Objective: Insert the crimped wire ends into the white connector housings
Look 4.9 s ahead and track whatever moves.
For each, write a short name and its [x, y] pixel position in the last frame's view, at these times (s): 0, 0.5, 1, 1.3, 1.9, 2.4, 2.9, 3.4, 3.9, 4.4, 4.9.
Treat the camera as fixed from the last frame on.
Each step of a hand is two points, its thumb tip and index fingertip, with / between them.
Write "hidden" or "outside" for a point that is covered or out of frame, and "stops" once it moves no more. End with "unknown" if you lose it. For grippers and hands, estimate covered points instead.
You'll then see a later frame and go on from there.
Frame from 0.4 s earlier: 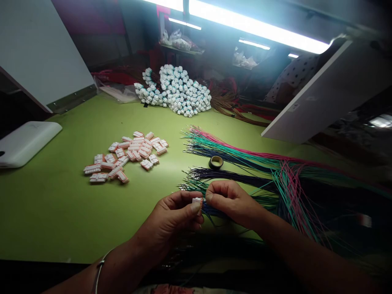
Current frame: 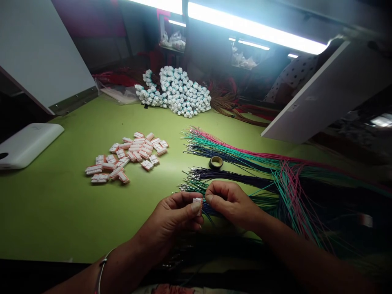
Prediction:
pink crimped wire: hidden hidden hidden hidden hidden [229, 143] [234, 138] [240, 129] [209, 186] [208, 197] [208, 198]
left hand: [204, 206]/[203, 200] [203, 205]/[203, 203] [203, 203]/[202, 200] [204, 203]/[202, 200] [203, 201]/[200, 197] [201, 198]/[199, 195] [200, 198]/[198, 196] [199, 197]/[198, 196] [199, 200]/[200, 195] stops
right hand: [206, 199]/[211, 205] [206, 199]/[209, 207] [207, 198]/[209, 205] [206, 200]/[209, 207] [207, 196]/[208, 200] [229, 142]/[230, 141] [232, 137]/[234, 137] [245, 126]/[240, 132] [215, 187]/[212, 190] [214, 199]/[216, 207] [213, 200]/[216, 208]

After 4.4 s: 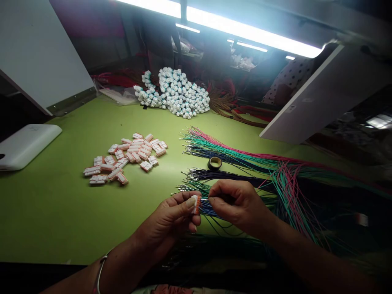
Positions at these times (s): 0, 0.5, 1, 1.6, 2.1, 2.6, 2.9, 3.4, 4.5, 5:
white and orange connector housing: [196, 204] [196, 206] [197, 206] [197, 207] [198, 212] [199, 213] [198, 211] [197, 209] outside hidden
pink crimped wire: [207, 198] [206, 199] [206, 198] [205, 200] [204, 204] [204, 206] [205, 203] [205, 200] outside hidden
left hand: [201, 202]/[202, 198] [200, 202]/[202, 197] [199, 204]/[201, 199] [200, 205]/[201, 200] [202, 207]/[204, 207] [204, 209]/[203, 209] [203, 206]/[203, 206] [201, 205]/[202, 203] [201, 209]/[202, 196] [194, 200]/[196, 188]
right hand: [212, 200]/[215, 208] [212, 200]/[215, 208] [210, 199]/[213, 208] [212, 202]/[212, 209] [209, 206]/[209, 213] [210, 208]/[209, 214] [210, 205]/[212, 213] [211, 203]/[211, 208] [387, 278]/outside [384, 278]/[389, 267]

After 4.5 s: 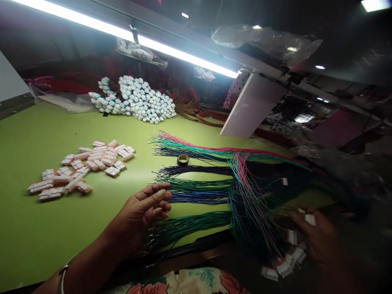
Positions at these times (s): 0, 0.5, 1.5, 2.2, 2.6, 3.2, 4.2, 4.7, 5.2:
white and orange connector housing: [83, 187] [83, 187] [83, 187] [83, 187] [93, 194] [137, 212] [162, 226] [161, 229] [162, 231]
dark green crimped wire: hidden hidden [195, 223] [175, 227] [168, 231] [170, 228] [171, 232] [170, 234] [170, 237]
left hand: [168, 195]/[170, 186] [163, 190]/[164, 181] [131, 203]/[135, 192] [86, 198]/[86, 188] [94, 195]/[95, 194] [138, 215]/[141, 210] [159, 228]/[166, 216] [161, 228]/[166, 218] [164, 229]/[167, 221]
right hand: [290, 210]/[296, 205] [283, 208]/[287, 202] [200, 227]/[202, 234] [181, 230]/[179, 235] [175, 235]/[172, 242] [176, 229]/[176, 237] [176, 232]/[177, 240] [175, 230]/[182, 243] [174, 227]/[183, 243]

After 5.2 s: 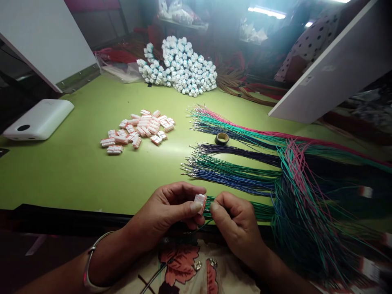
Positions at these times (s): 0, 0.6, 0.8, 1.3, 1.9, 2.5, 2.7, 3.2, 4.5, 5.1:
white and orange connector housing: [200, 203] [202, 203] [203, 204] [202, 204] [195, 194] [194, 195] [193, 195] [194, 195] [198, 196] [198, 198]
dark green crimped wire: [208, 212] [208, 211] [208, 212] [208, 212] [205, 205] [202, 206] [202, 205] [202, 205] hidden hidden
blue crimped wire: hidden hidden hidden hidden hidden [232, 179] [234, 181] [223, 181] [209, 200] [209, 200]
left hand: [205, 204]/[206, 195] [208, 206]/[208, 199] [208, 206]/[208, 199] [208, 205]/[206, 200] [200, 195]/[198, 188] [199, 195]/[198, 188] [199, 195]/[197, 188] [199, 194]/[198, 188] [200, 196]/[202, 189] [200, 198]/[202, 192]
right hand: [213, 204]/[222, 222] [211, 208]/[215, 224] [211, 209]/[213, 223] [211, 213]/[210, 223] [235, 189]/[231, 188] [240, 182]/[237, 189] [240, 182]/[238, 187] [228, 186]/[226, 186] [215, 201]/[216, 210] [215, 197]/[218, 211]

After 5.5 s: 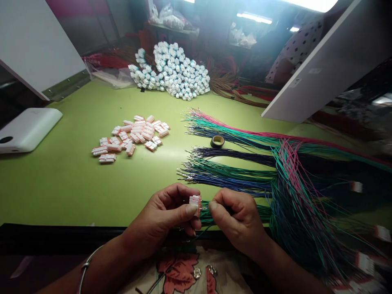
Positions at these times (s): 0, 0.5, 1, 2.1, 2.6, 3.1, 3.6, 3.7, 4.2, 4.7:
green crimped wire: hidden hidden hidden hidden [232, 173] [223, 172] [219, 180] [215, 185] [211, 201] [209, 204]
right hand: [212, 203]/[219, 220] [210, 206]/[218, 224] [210, 212]/[212, 221] [207, 214]/[210, 225] [234, 176]/[233, 179] [232, 176]/[230, 181] [224, 182]/[222, 184] [221, 186]/[219, 190] [215, 201]/[218, 208] [213, 206]/[216, 214]

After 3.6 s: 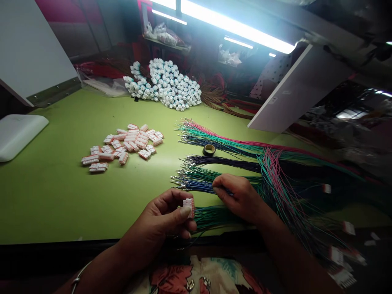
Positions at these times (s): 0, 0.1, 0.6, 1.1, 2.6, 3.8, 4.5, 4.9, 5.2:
white and orange connector housing: [189, 208] [189, 207] [192, 209] [193, 210] [194, 212] [189, 190] [188, 191] [191, 192] [193, 193]
green crimped wire: [212, 186] [209, 191] [205, 206] [203, 210] [202, 212] [201, 193] [200, 194] [201, 195] hidden
black crimped wire: hidden hidden hidden hidden hidden [221, 158] [217, 158] [209, 184] [205, 192]
left hand: [192, 208]/[191, 201] [192, 207]/[191, 201] [194, 207]/[195, 203] [195, 207]/[196, 203] [196, 213]/[195, 207] [193, 189]/[191, 185] [192, 190]/[191, 185] [193, 191]/[195, 186] [195, 192]/[197, 187]
right hand: [217, 188]/[215, 190] [214, 192]/[212, 196] [209, 206]/[211, 212] [207, 211]/[210, 218] [205, 212]/[207, 222] [225, 159]/[225, 162] [221, 159]/[220, 161] [212, 184]/[214, 189] [211, 192]/[210, 198]

